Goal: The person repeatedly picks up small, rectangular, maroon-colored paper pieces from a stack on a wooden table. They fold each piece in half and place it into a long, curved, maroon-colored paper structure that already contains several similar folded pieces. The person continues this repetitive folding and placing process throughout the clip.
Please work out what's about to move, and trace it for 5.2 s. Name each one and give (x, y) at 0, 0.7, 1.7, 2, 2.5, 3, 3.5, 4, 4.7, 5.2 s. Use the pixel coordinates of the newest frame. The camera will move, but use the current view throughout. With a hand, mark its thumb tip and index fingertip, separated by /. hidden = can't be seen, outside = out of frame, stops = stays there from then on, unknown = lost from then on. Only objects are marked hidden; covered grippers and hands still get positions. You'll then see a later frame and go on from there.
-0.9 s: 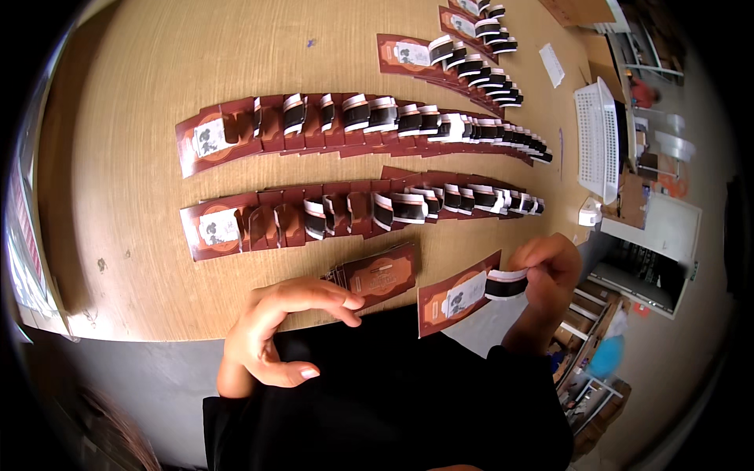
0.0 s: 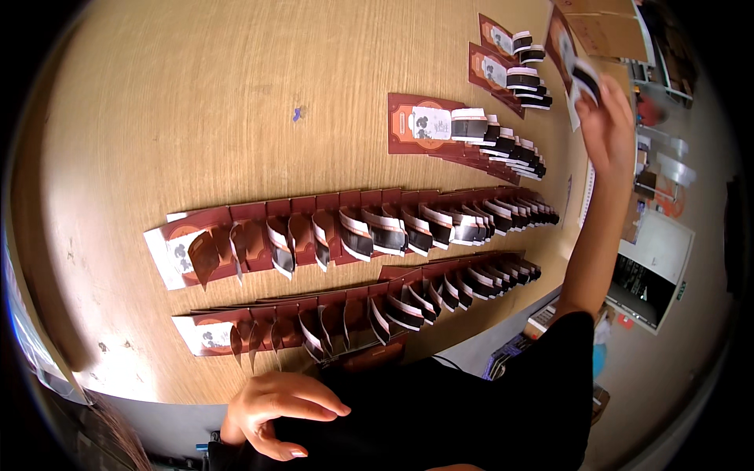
maroon paper card with peel-up strip: (565, 64) (492, 29) hidden hidden hidden hidden hidden hidden hidden hidden
maroon paper card with peel-up strip: (376, 356) (376, 356) (376, 356) (373, 351) (379, 388) (402, 407) (405, 405) (402, 398) (388, 388) (426, 373)
left hand: (309, 452)/(329, 418) (311, 449)/(333, 410) (313, 399)/(308, 394) (312, 387)/(310, 382) (341, 397)/(336, 379) (380, 414)/(383, 401) (391, 415)/(396, 406) (389, 408)/(395, 403) (365, 402)/(361, 402) (359, 418)/(355, 401)
right hand: (609, 95)/(601, 81) (537, 33)/(533, 29) (389, 365)/(399, 351) (391, 354)/(398, 344) (400, 373)/(411, 366) (396, 399)/(424, 379) (396, 397)/(417, 383) (396, 393)/(411, 382) (458, 352)/(447, 347) (496, 340)/(501, 331)

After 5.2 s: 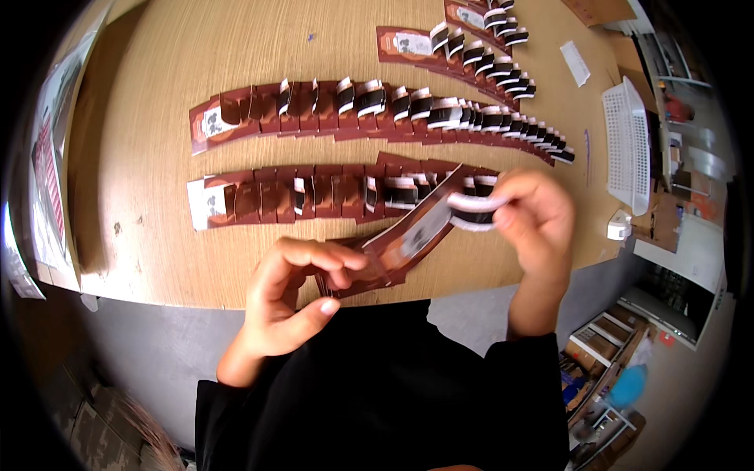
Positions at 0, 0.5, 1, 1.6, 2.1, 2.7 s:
maroon paper card with peel-up strip: (415, 232) outside outside outside hidden hidden
left hand: (338, 303)/(333, 267) (258, 329)/(273, 293) (266, 327)/(284, 285) (264, 331)/(280, 293) (283, 316)/(294, 283) (298, 295)/(305, 274)
right hand: (497, 208)/(498, 193) outside outside (503, 55)/(506, 25) (400, 284)/(398, 249) (401, 280)/(397, 254)

